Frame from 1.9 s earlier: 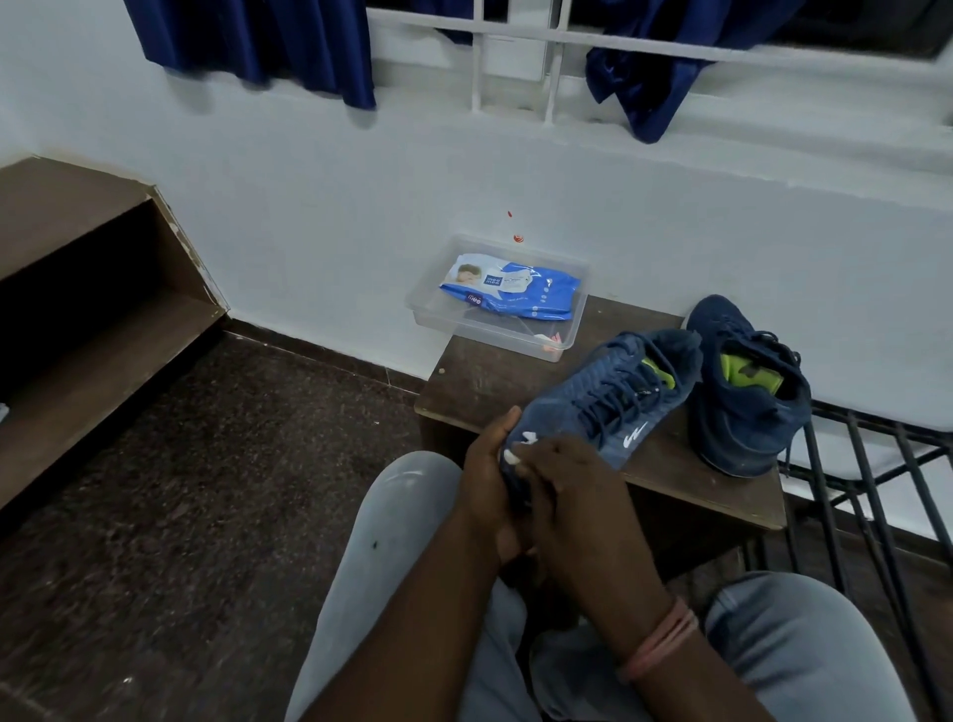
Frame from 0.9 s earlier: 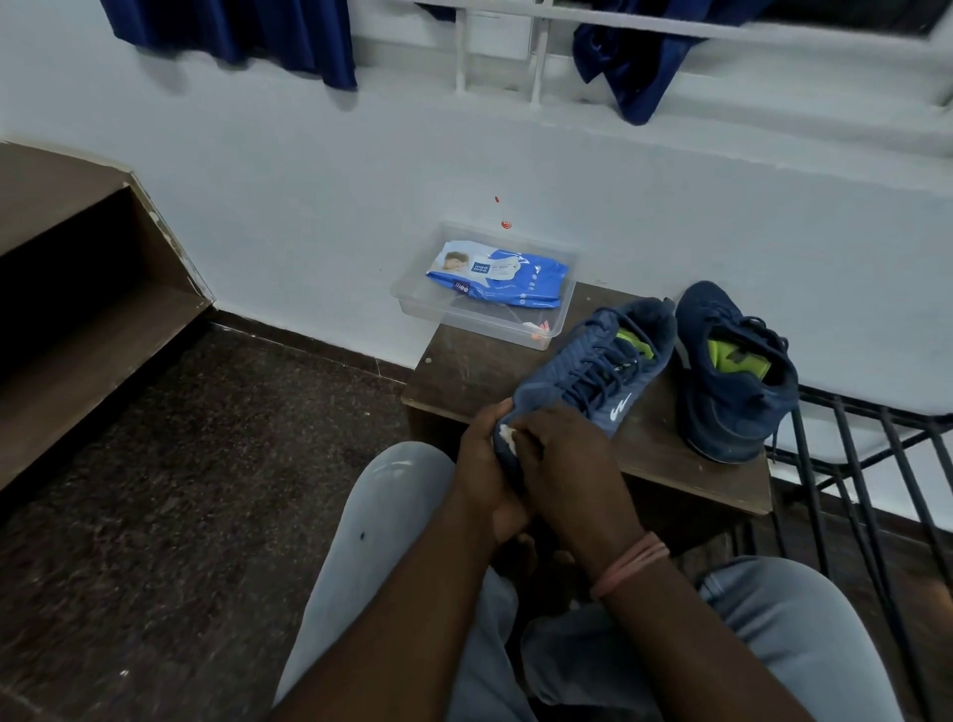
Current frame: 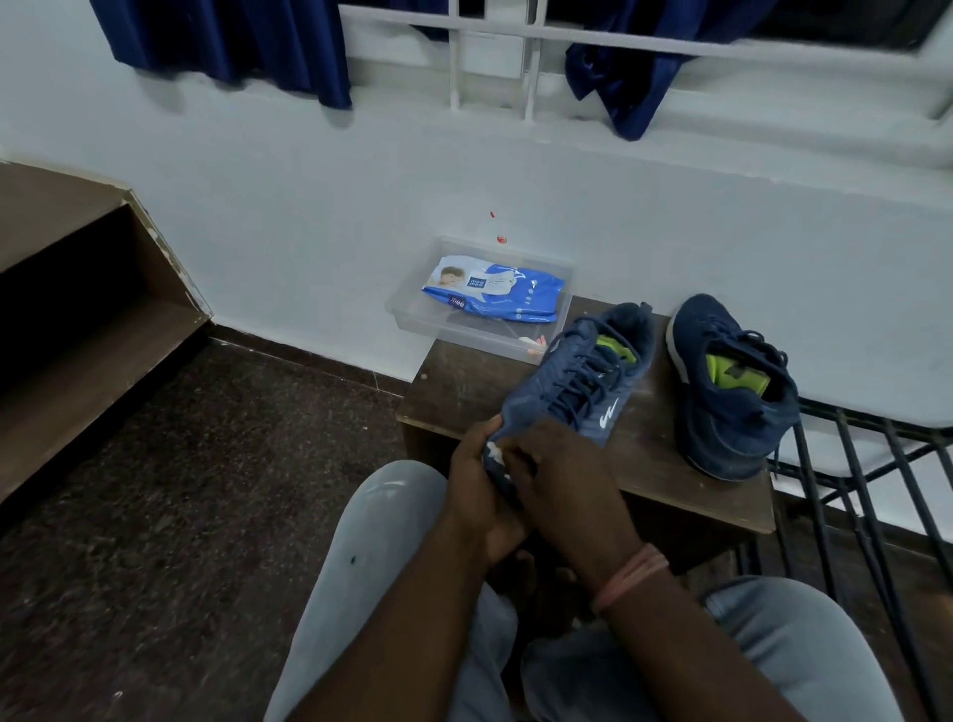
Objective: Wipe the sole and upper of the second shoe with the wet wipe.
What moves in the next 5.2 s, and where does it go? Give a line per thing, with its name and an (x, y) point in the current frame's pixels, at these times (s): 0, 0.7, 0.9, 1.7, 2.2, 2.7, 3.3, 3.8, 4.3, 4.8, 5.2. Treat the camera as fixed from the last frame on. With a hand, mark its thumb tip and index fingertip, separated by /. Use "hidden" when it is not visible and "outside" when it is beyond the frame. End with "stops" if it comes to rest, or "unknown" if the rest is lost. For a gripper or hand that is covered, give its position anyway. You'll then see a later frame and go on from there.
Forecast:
navy blue sneaker: (575, 390) (586, 390) (588, 393) (601, 389) (599, 389) (593, 393) (603, 391) (603, 391) (576, 401) (591, 392) (590, 399)
white wet wipe: (496, 453) (533, 400) (498, 433) (514, 406) (503, 424) (496, 434) (520, 418) (530, 405) (601, 473) (575, 440) (563, 485)
left hand: (505, 423)/(550, 428) (529, 417)/(566, 436) (507, 420)/(558, 431) (515, 411)/(557, 425) (502, 400)/(558, 418) (496, 405)/(547, 422) (504, 396)/(552, 400) (515, 413)/(557, 427) (505, 403)/(562, 423) (572, 437)/(566, 447) (563, 447)/(563, 461)
right hand: (508, 453)/(498, 458) (548, 403)/(547, 409) (516, 439)/(497, 430) (532, 403)/(526, 407) (524, 427)/(516, 436) (513, 438)/(499, 443) (539, 410)/(528, 410) (547, 416)/(537, 421) (612, 454)/(599, 443) (589, 458)/(579, 442) (572, 495)/(562, 493)

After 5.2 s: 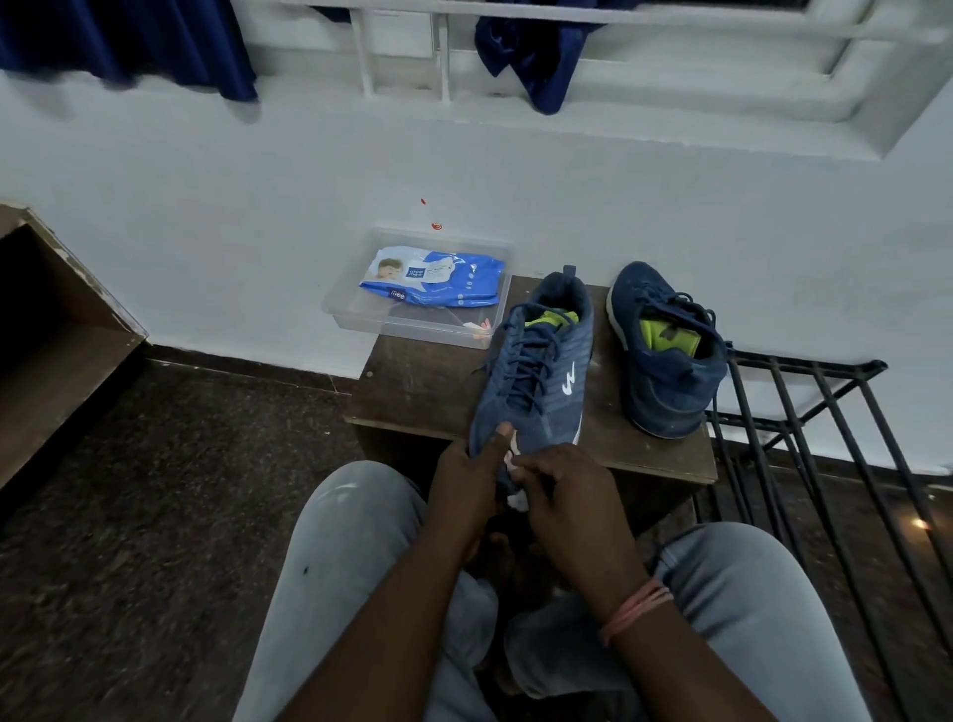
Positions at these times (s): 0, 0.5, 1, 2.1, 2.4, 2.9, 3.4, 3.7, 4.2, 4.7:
white wet wipe: (514, 464) (521, 454) (550, 440) (518, 460) (510, 443) (509, 441) (555, 425) (574, 447) (534, 435) (537, 477)
left hand: (510, 428)/(514, 441) (501, 428)/(515, 447) (502, 428)/(519, 439) (506, 431)/(515, 445) (497, 416)/(516, 427) (486, 425)/(517, 436) (501, 425)/(537, 460) (532, 424)/(501, 417) (491, 426)/(506, 430) (539, 465)/(528, 452)
right hand: (523, 474)/(513, 472) (538, 457)/(531, 472) (572, 447)/(565, 463) (534, 457)/(535, 474) (522, 450)/(518, 470) (526, 435)/(528, 450) (569, 430)/(562, 419) (586, 442)/(577, 434) (587, 451)/(587, 434) (560, 462)/(561, 432)

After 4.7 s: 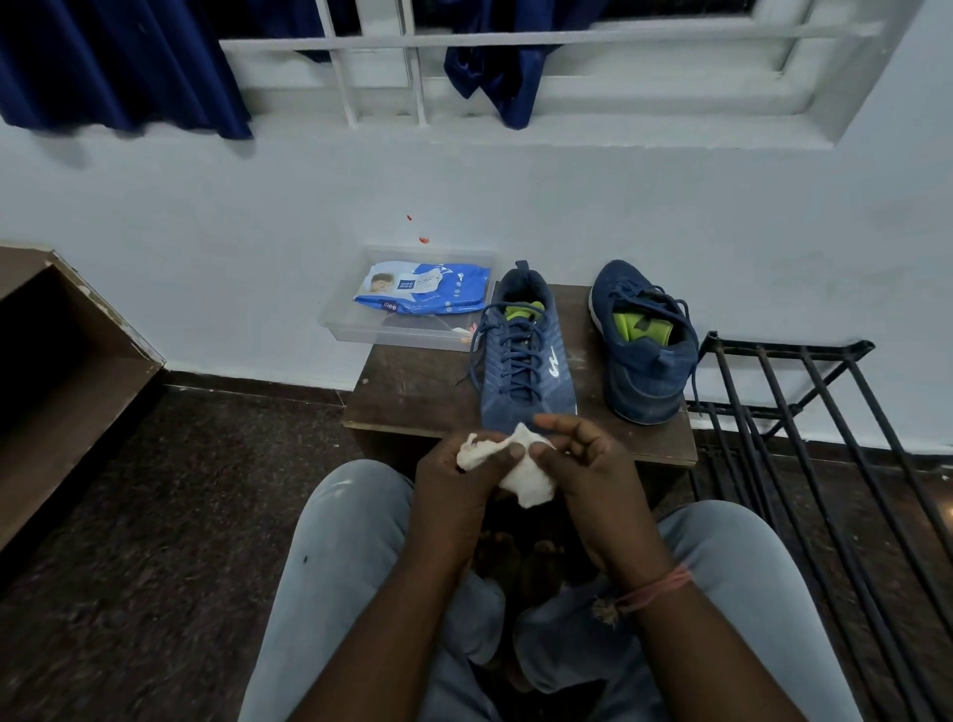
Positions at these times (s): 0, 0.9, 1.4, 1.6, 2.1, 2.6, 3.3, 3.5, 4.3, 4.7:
white wet wipe: (515, 463) (533, 466) (542, 457) (502, 446) (542, 448) (499, 431) (527, 425) (516, 426) (533, 430) (526, 446)
left hand: (516, 452)/(506, 440) (512, 454)/(510, 456) (532, 465)/(529, 464) (489, 437)/(517, 444) (492, 429)/(512, 441) (502, 403)/(493, 408) (506, 405)/(497, 416) (506, 403)/(495, 416) (510, 405)/(495, 434) (509, 404)/(495, 431)
right hand: (536, 448)/(536, 420) (569, 443)/(575, 413) (561, 445)/(557, 432) (521, 464)/(513, 446) (552, 444)/(549, 456) (523, 473)/(495, 434) (544, 458)/(539, 425) (521, 463)/(522, 424) (543, 437)/(543, 446) (537, 456)/(529, 455)

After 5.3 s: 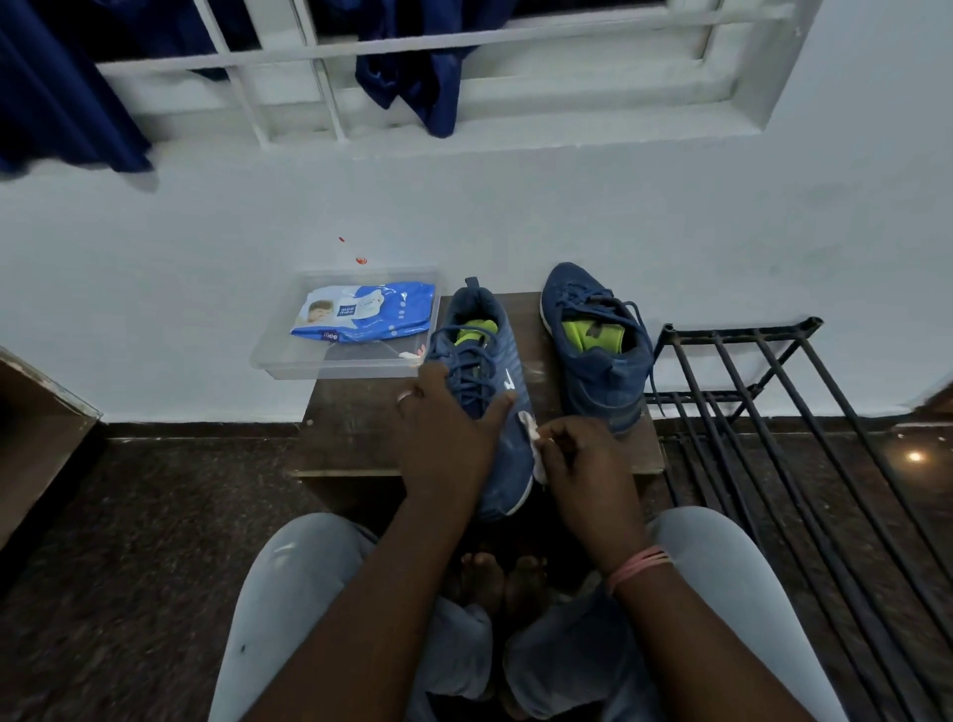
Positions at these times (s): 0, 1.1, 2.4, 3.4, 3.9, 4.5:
navy blue sneaker: (485, 395) (480, 398) (479, 395) (485, 422) (479, 426) (475, 436)
white wet wipe: (533, 442) (484, 377) (477, 411) (495, 424) (501, 453) (497, 384)
left hand: (510, 393)/(441, 371) (467, 393)/(432, 348) (462, 396)/(435, 356) (454, 386)/(436, 378) (514, 374)/(484, 376) (479, 386)/(485, 418)
right hand: (544, 441)/(539, 437) (496, 386)/(496, 390) (491, 407)/(491, 417) (505, 417)/(508, 431) (508, 441)/(506, 443) (507, 377)/(505, 383)

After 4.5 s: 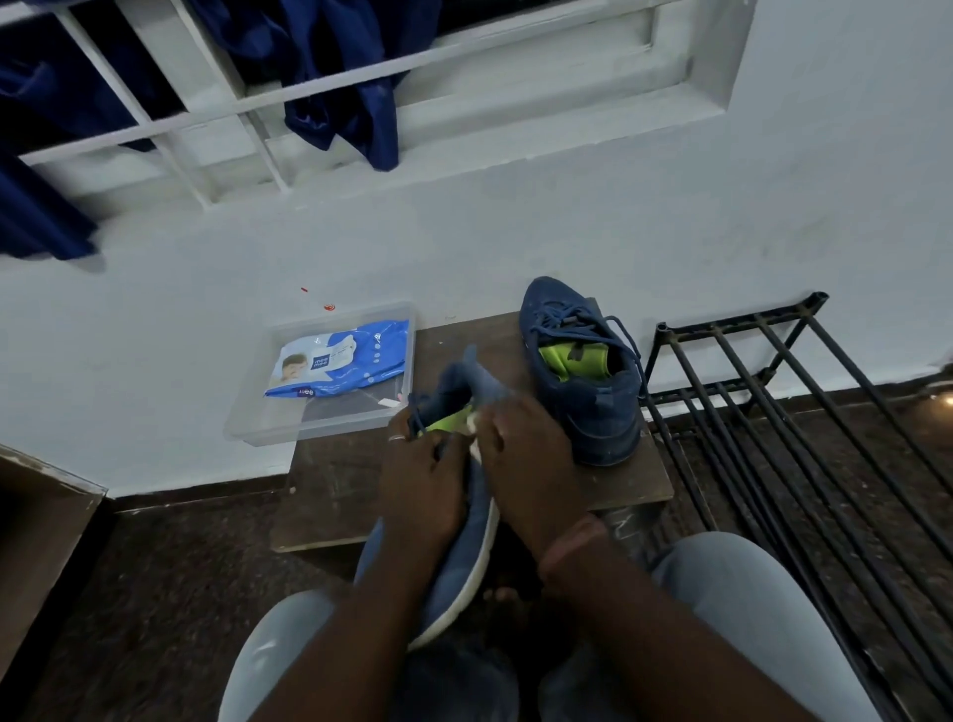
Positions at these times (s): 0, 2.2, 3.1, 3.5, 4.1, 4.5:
white wet wipe: (475, 432) hidden (476, 484) (478, 485) (492, 466) (475, 492)
left hand: (457, 434)/(468, 470) (452, 426)/(460, 440) (471, 426)/(477, 454) (472, 425)/(476, 462) stops
right hand: (485, 422)/(484, 428) (529, 451)/(532, 473) (489, 490)/(485, 491) (486, 484)/(495, 509) (504, 469)/(508, 488) (477, 509)/(480, 515)

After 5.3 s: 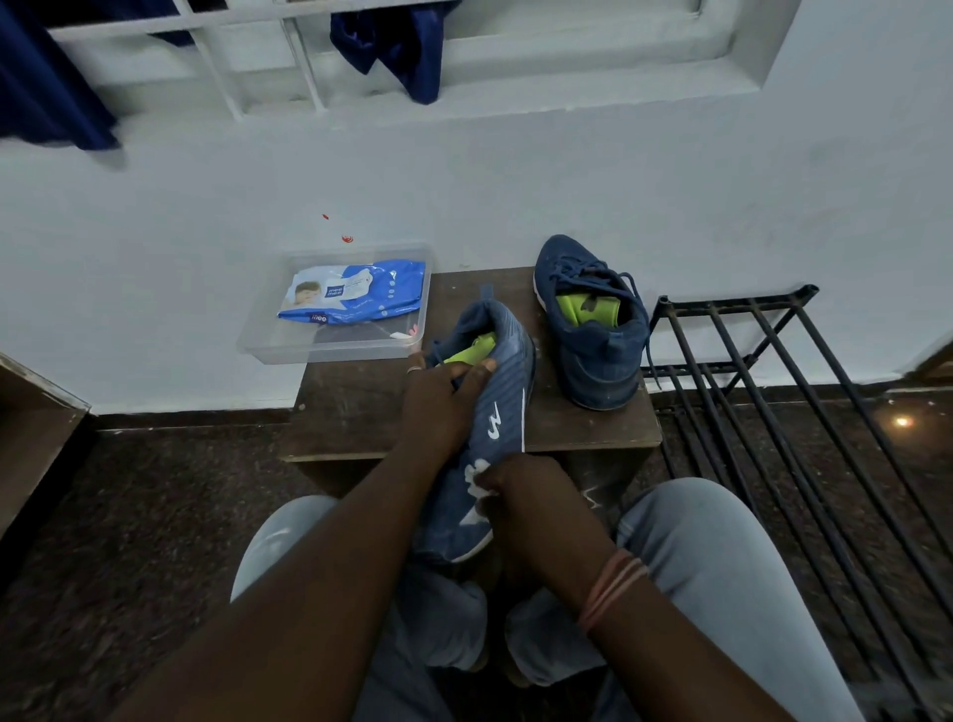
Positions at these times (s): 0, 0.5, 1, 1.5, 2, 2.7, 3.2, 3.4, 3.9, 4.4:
navy blue sneaker: (479, 429) (479, 428) (482, 413) (485, 397) (481, 393) (488, 387) (488, 375) stops
white wet wipe: (476, 488) (461, 517) (490, 486) (521, 467) (499, 488) (506, 502) (505, 486) (518, 469) (535, 432) (528, 432)
left hand: (489, 355)/(487, 384) (481, 354)/(483, 381) (479, 344)/(473, 372) (488, 346)/(480, 338) (480, 477)/(513, 484) (513, 510)/(529, 498) (503, 458)/(532, 472) (505, 467)/(533, 486) (501, 465)/(523, 478) (490, 464)/(514, 480)
right hand: (483, 491)/(472, 478) (465, 514)/(476, 516) (515, 493)/(505, 493) (533, 481)/(534, 477) (513, 496)/(507, 492) (505, 503)/(501, 513) (520, 497)/(515, 492) (533, 478)/(529, 476) (543, 439)/(550, 451) (545, 437)/(546, 447)

